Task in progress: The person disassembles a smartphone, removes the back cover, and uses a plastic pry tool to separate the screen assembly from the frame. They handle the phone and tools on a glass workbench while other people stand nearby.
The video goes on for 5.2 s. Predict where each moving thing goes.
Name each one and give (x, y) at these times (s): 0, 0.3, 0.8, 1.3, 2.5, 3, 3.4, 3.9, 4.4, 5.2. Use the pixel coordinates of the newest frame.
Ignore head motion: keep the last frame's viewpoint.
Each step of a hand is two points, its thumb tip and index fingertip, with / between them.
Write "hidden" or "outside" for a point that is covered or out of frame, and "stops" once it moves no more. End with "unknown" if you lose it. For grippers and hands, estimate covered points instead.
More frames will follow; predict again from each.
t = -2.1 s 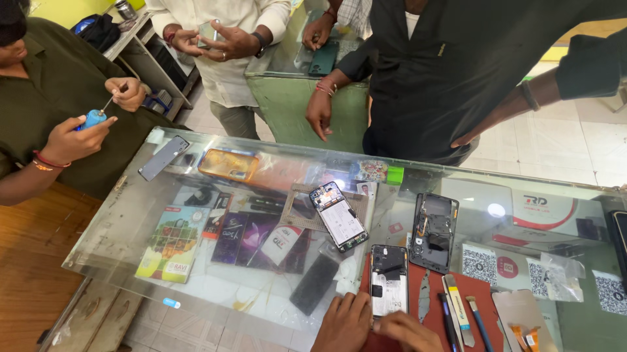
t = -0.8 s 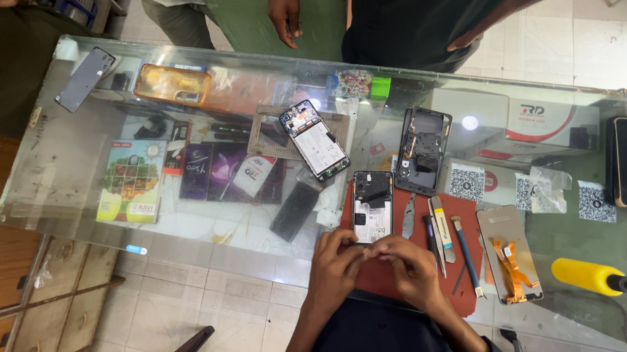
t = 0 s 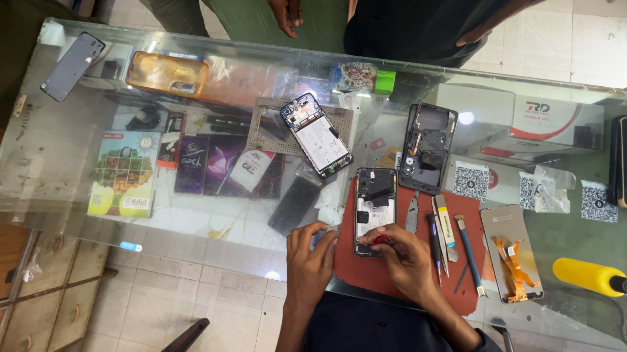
red precision screwdriver: (380, 240) (375, 242) (381, 242) (386, 243) (414, 252) (407, 263) (400, 276) hidden hidden hidden
left hand: (333, 242)/(334, 230) (332, 241)/(332, 229) (356, 255)/(351, 241) (359, 250)/(359, 243) (358, 252)/(362, 235) (362, 255)/(363, 240) (336, 246)/(335, 238) (330, 241)/(330, 230) (335, 243)/(334, 233) (388, 266)/(386, 252)
right hand: (378, 243)/(378, 225) (375, 245)/(372, 230) (365, 255)/(351, 241) (384, 247)/(369, 241) (413, 255)/(412, 238) (392, 270)/(388, 260) (398, 276)/(390, 266) (403, 270)/(394, 258) (407, 271)/(390, 261) (402, 265)/(392, 254)

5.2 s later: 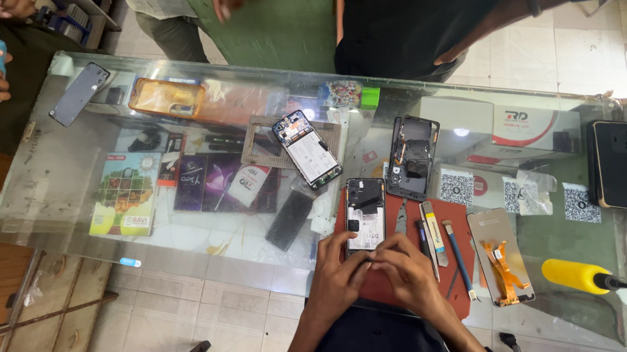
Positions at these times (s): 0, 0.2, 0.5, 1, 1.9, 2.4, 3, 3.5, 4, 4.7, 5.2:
red precision screwdriver: hidden (383, 258) (386, 257) (394, 250) hidden hidden hidden hidden (416, 259) (408, 261) (401, 262)
left hand: (370, 265)/(366, 252) (370, 267)/(370, 253) (367, 263)/(369, 254) (370, 264)/(371, 255) (375, 269)/(376, 257) (347, 255)/(343, 248) (314, 236)/(311, 229) (314, 233)/(310, 225) (367, 250)/(365, 240) (382, 262)/(385, 252) (379, 263)/(380, 253)
right hand: (383, 264)/(371, 253) (379, 264)/(377, 246) (382, 264)/(380, 249) (394, 254)/(392, 236) (400, 274)/(394, 266) (399, 275)/(396, 265) (400, 276)/(397, 265) (405, 275)/(394, 263) (409, 268)/(397, 259) (399, 270)/(399, 261) (396, 274)/(392, 261)

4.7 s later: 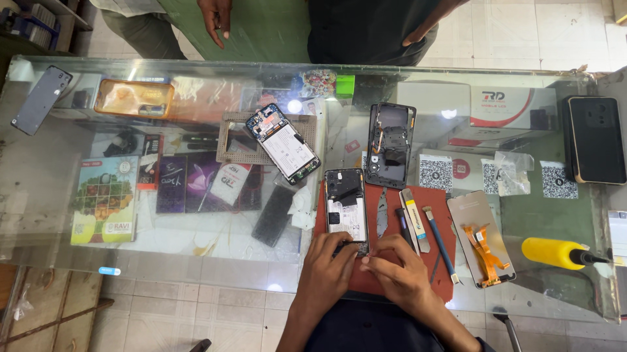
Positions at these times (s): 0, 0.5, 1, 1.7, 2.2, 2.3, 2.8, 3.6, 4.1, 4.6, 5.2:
red precision screwdriver: (378, 254) (372, 256) (384, 251) (404, 249) (394, 248) (392, 249) (386, 252) (376, 257) (380, 255) (411, 244) (400, 245)
left hand: (354, 257)/(355, 246) (351, 258)/(351, 247) (360, 257)/(360, 248) (367, 257)/(366, 248) (362, 258)/(360, 246) (361, 258)/(359, 246) (357, 258)/(356, 244) (357, 262)/(358, 253) (354, 268)/(352, 261) (352, 276)/(355, 267) (358, 271)/(357, 266)
right hand: (371, 263)/(367, 256) (368, 267)/(361, 255) (382, 252)/(382, 239) (396, 254)/(406, 234) (387, 252)/(394, 233) (385, 254)/(390, 236) (370, 260)/(366, 250) (380, 255)/(370, 248) (384, 259)/(384, 242) (407, 249)/(424, 227) (399, 251)/(414, 230)

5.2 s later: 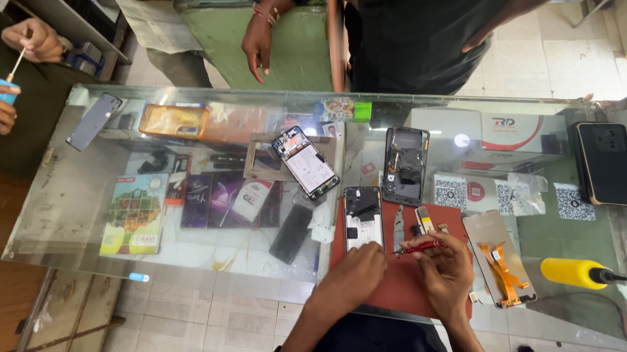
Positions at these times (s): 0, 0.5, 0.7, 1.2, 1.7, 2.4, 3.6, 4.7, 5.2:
red precision screwdriver: (418, 247) (368, 250) (363, 253) hidden hidden (341, 258) (340, 267) (341, 256) (343, 261)
left hand: (379, 272)/(377, 267) (309, 233)/(305, 229) (307, 232)/(303, 227) (305, 231)/(303, 225) (297, 229)/(294, 224) (290, 232)/(287, 226) (286, 231)/(281, 227) (306, 258)/(304, 251) (298, 264)/(296, 258)
right hand: (417, 254)/(431, 233) (368, 255)/(366, 233) (361, 256)/(357, 234) (350, 261)/(337, 250) (342, 270)/(328, 257) (330, 265)/(325, 254) (330, 264)/(320, 262) (330, 261)/(326, 252) (329, 267)/(322, 264)

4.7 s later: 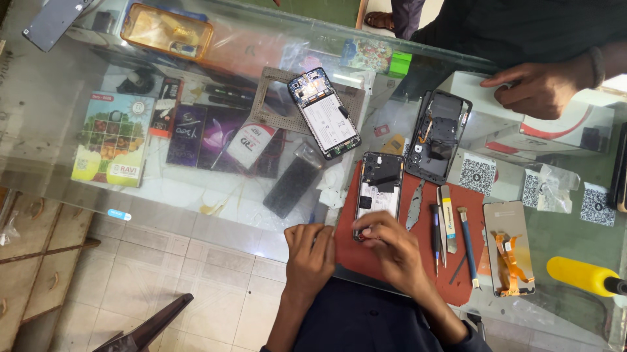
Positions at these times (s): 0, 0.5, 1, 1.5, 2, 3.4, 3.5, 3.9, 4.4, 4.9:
smartphone with black screen and exposed back: (378, 197) (378, 197) (378, 197) (378, 197) (378, 197) (381, 192) (381, 191) (357, 215) (361, 221) (385, 216)
red precision screwdriver: (365, 234) (367, 236) (368, 239) (367, 235) (389, 230) (433, 215) stops
left hand: (331, 234)/(330, 226) (322, 240)/(322, 234) (330, 256)/(329, 248) (354, 255)/(355, 247) (382, 250)/(381, 243) (374, 224)/(375, 218) (371, 220)/(373, 212) (394, 227)/(391, 200) (415, 217)/(416, 192) (441, 210)/(435, 181)
right hand: (363, 243)/(363, 235) (362, 251)/(358, 249) (365, 258)/(362, 248) (372, 248)/(372, 233) (405, 239)/(421, 221) (389, 222)/(432, 181) (392, 222)/(437, 181) (426, 250)/(418, 207) (510, 238)/(516, 232) (484, 234)/(492, 236)

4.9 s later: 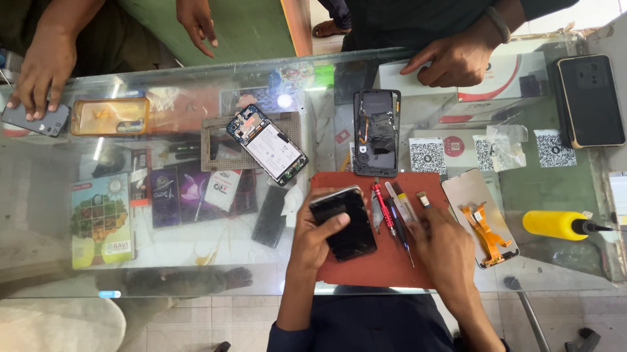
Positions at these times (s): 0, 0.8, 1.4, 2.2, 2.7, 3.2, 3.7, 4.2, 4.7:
smartphone with black screen and exposed back: (344, 224) (344, 234) (334, 255) (319, 233) (317, 236) (318, 238) (324, 234) (327, 234) (318, 236)
flat pry tool with white and yellow label: (406, 211) (404, 224) (439, 247) (415, 262) (404, 303) (393, 320) (387, 329) (356, 304) (388, 319)
left hand: (347, 217)/(338, 192) (318, 217)/(337, 196) (278, 265)/(346, 228) (261, 220)/(304, 207) (254, 225)/(301, 213) (249, 224)/(296, 217) (260, 222)/(307, 218) (264, 231)/(310, 227) (245, 236)/(291, 230)
right hand: (411, 223)/(421, 221) (371, 239)/(380, 222) (391, 263)/(404, 253) (377, 277)/(383, 269) (354, 307)/(354, 308) (331, 312)/(339, 312) (334, 304)/(348, 312) (334, 296)/(342, 302) (331, 306)/(337, 309)

